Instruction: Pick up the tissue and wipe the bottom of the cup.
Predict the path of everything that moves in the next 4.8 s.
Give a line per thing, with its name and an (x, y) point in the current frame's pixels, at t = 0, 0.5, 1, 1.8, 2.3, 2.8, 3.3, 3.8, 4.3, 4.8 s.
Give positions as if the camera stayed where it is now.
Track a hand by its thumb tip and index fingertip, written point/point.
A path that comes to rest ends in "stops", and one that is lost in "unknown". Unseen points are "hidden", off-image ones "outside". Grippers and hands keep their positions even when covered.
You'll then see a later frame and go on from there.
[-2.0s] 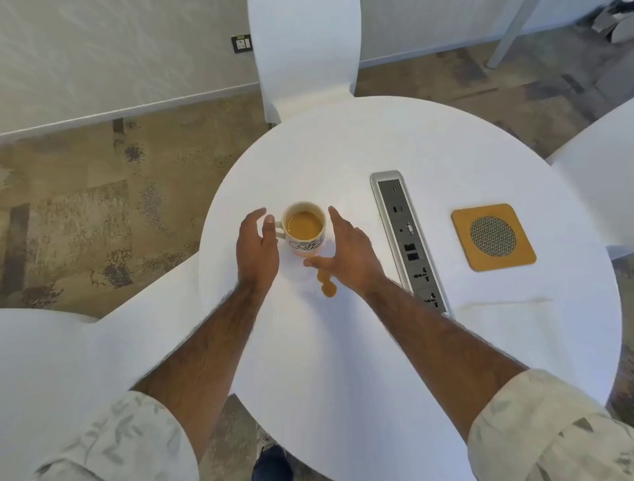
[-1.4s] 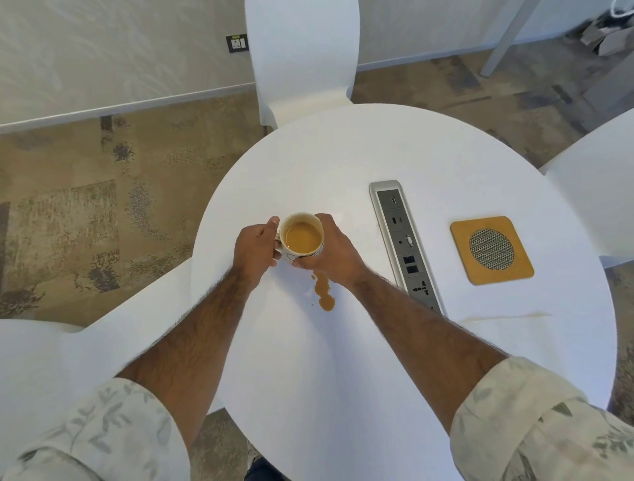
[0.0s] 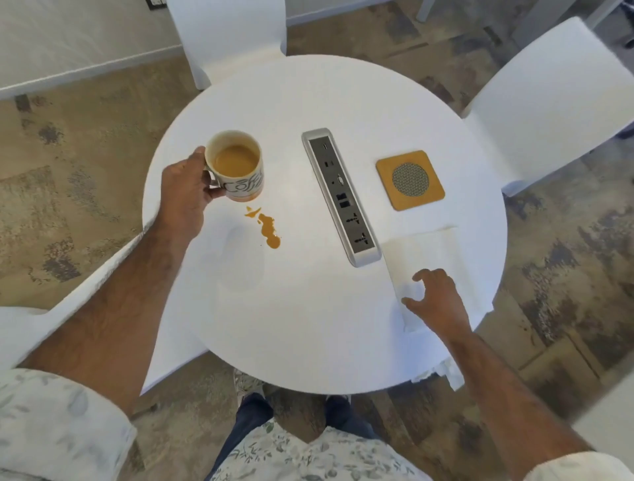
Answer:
coffee mug with lettering: (236, 166) (239, 162) (241, 160) (238, 154) (251, 162) (259, 158) (261, 155) (254, 144) (250, 135) (262, 137)
white paper tissue: (436, 273) (437, 273) (431, 272) (449, 240) (318, 171) (299, 190) (268, 212) (260, 211) (289, 216) (287, 189)
left hand: (205, 149)/(212, 160) (208, 144)/(224, 155) (207, 139)/(223, 149) (202, 131)/(218, 142) (213, 137)/(231, 154) (217, 126)/(245, 144) (220, 123)/(244, 145) (212, 118)/(235, 136) (202, 107)/(226, 126) (213, 107)/(241, 128)
right hand: (402, 303)/(415, 284) (413, 322)/(414, 310) (406, 323)/(408, 315) (466, 237)/(473, 242) (357, 141)/(354, 134) (285, 123)/(269, 130) (288, 117)/(254, 133) (283, 154)/(258, 156) (303, 200)/(303, 187) (309, 154)/(301, 123)

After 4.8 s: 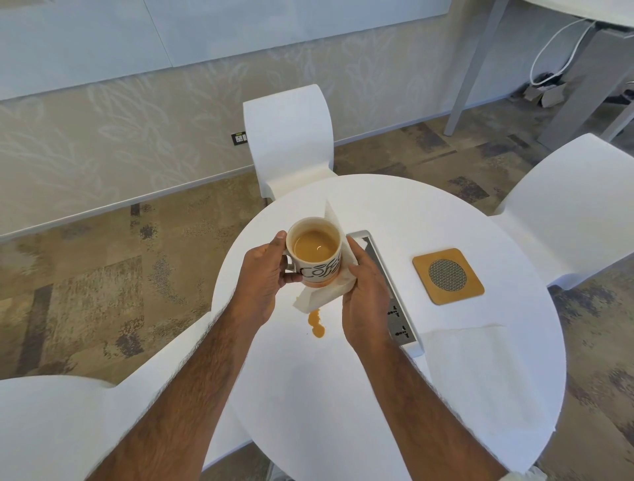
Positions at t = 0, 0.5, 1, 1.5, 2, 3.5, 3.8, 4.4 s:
coffee mug with lettering: (315, 251) (313, 253) (312, 260) (317, 278) (318, 264) (309, 243) stops
white paper tissue: (332, 286) (343, 284) (331, 294) (351, 301) (324, 308) (330, 300) (308, 301) (347, 266)
left hand: (283, 232)/(300, 245) (282, 231)/(301, 243) (282, 236)/(299, 249) (286, 250)/(303, 272) (287, 242)/(306, 258) (277, 231)/(291, 245) (275, 231)/(290, 243) (279, 230)/(295, 242)
right hand: (351, 263)/(345, 240) (345, 242)/(330, 229) (326, 227)/(306, 242) (307, 251)/(303, 266) (312, 259)/(297, 254) (327, 293)/(323, 270) (307, 290)/(302, 275) (346, 262)/(334, 243)

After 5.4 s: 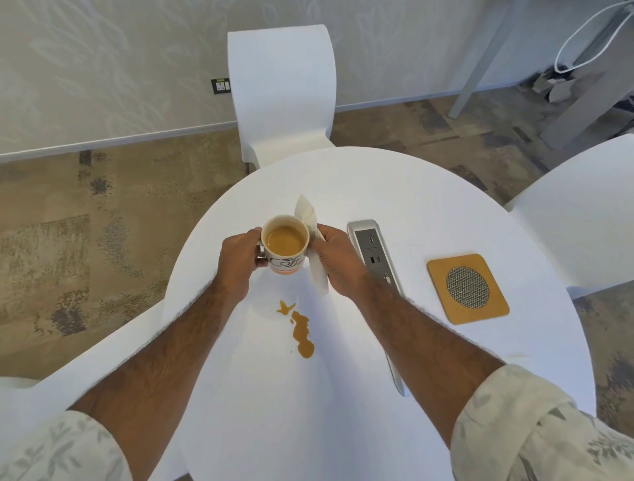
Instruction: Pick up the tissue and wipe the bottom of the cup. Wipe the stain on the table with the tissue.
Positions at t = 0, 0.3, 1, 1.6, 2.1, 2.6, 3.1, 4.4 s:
white paper tissue: (314, 243) (314, 244) (351, 254) (298, 311) (291, 301) (290, 316) (291, 323) (285, 305)
left hand: (264, 234)/(271, 240) (268, 234)/(272, 239) (239, 222)/(242, 240) (267, 287)/(250, 265) (254, 300)/(238, 266) (278, 321)/(266, 288) (273, 337)/(254, 297) (262, 304)/(246, 282)
right hand: (308, 249)/(298, 245) (310, 250)/(298, 243) (349, 248)/(343, 241) (328, 268)/(297, 285) (332, 293)/(331, 287) (316, 320)/(302, 290) (324, 332)/(313, 305) (322, 295)/(317, 284)

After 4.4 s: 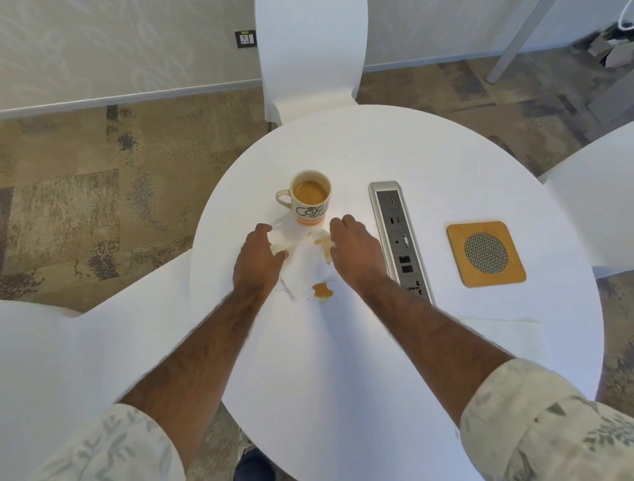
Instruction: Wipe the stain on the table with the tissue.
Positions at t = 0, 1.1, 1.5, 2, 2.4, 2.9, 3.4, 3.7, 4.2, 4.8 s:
white paper tissue: (305, 256) (311, 261) (307, 263) (320, 280) (328, 300) (337, 248) (318, 280) (329, 292) (338, 303) (328, 276)
left hand: (284, 254)/(269, 232) (289, 276)/(274, 247) (273, 279)/(261, 251) stops
right hand: (341, 248)/(337, 238) (295, 292)/(301, 256) (294, 283)/(301, 249) (325, 302)/(313, 268) (332, 322)/(317, 289) (346, 246)/(326, 229) (330, 313)/(306, 293) (337, 326)/(325, 301) (336, 280)/(327, 270) (345, 280)/(334, 273)

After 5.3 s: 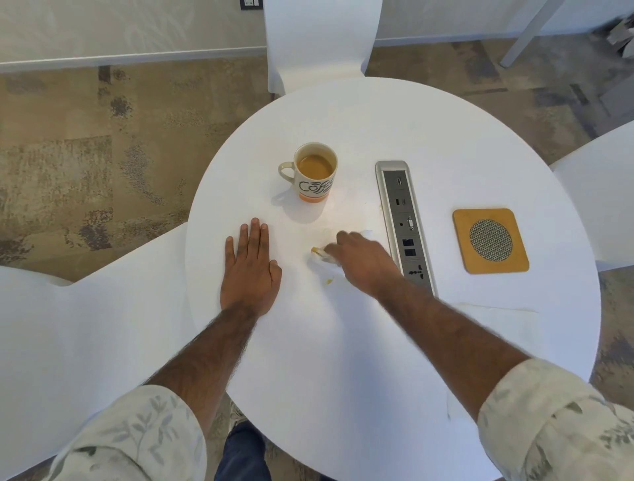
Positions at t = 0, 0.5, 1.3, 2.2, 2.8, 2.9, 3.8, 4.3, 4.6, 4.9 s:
white paper tissue: (330, 254) (357, 314) (399, 366) stops
white paper tissue: (503, 330) (503, 330) (503, 330) (385, 294) (328, 263) (316, 266) (314, 272) (316, 333) (333, 301) (348, 264)
left hand: (268, 262)/(259, 227) (270, 261)/(258, 228) (286, 297)/(272, 266) (278, 285)/(269, 257) (275, 249)/(272, 218) (294, 249)/(299, 219) (293, 249)/(293, 221) (294, 312)/(288, 279) (325, 279)/(324, 248) (339, 245)/(336, 217)
right hand: (347, 262)/(330, 252) (364, 314)/(365, 307) (462, 364)/(489, 338) (364, 276)/(369, 254) (287, 257)/(319, 226) (279, 263)/(303, 229) (299, 256)/(316, 229) (303, 314)/(314, 280) (331, 284)/(346, 254) (343, 249)/(357, 221)

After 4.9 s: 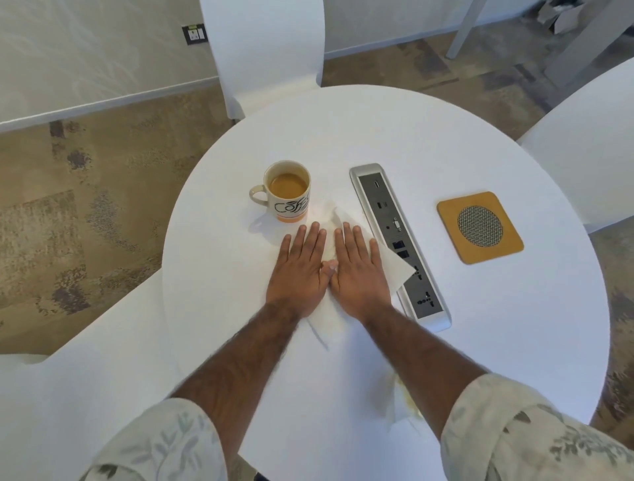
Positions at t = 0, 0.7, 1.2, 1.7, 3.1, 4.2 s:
white paper tissue: (342, 278) (313, 341) (334, 353) (425, 385) (378, 337) (349, 298)
left hand: (328, 260)/(320, 231) (291, 327)/(281, 291) (306, 357)/(287, 309) (407, 390)/(396, 350) (315, 328)/(312, 297) (293, 320)/(283, 285)
right hand: (333, 262)/(342, 231) (297, 329)/(310, 289) (328, 346)/(353, 304) (428, 379)/(458, 346) (383, 346)/(380, 340) (347, 311)/(357, 279)

